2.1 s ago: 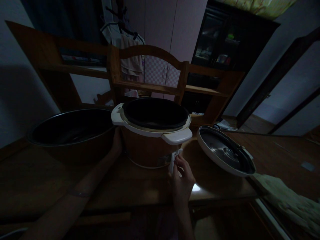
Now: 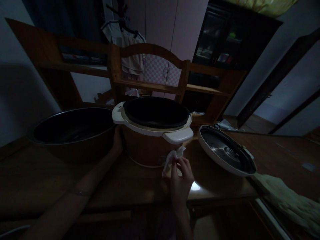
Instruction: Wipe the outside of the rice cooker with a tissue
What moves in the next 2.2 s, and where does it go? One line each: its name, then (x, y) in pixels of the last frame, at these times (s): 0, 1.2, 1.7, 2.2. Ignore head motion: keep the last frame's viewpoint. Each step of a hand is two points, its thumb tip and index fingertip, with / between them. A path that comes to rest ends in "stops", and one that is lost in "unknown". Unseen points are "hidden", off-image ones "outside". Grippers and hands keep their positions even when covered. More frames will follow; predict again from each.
white tissue: (172, 159) (147, 165) (160, 165) (180, 157)
right hand: (175, 161)/(173, 158) (156, 166)/(152, 160) (165, 164)/(164, 161) (186, 158)/(189, 155)

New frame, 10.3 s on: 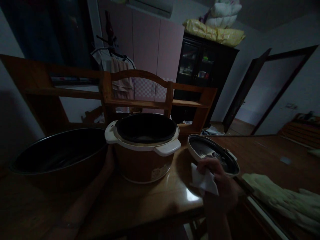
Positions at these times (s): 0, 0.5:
white tissue: (203, 179) (182, 183)
right hand: (215, 177)/(206, 167) (185, 182)/(184, 174)

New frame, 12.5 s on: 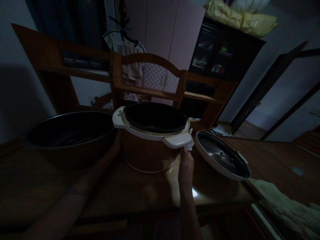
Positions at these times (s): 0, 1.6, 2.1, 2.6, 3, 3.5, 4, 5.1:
white tissue: (190, 141) (160, 156) (125, 155) (135, 166) (145, 169) (178, 158) hidden (173, 158)
right hand: (185, 147)/(177, 146) (141, 177)/(151, 157) (120, 182)/(123, 157) (135, 198)/(133, 171) (141, 201)/(144, 173) (169, 180)/(181, 162) unknown

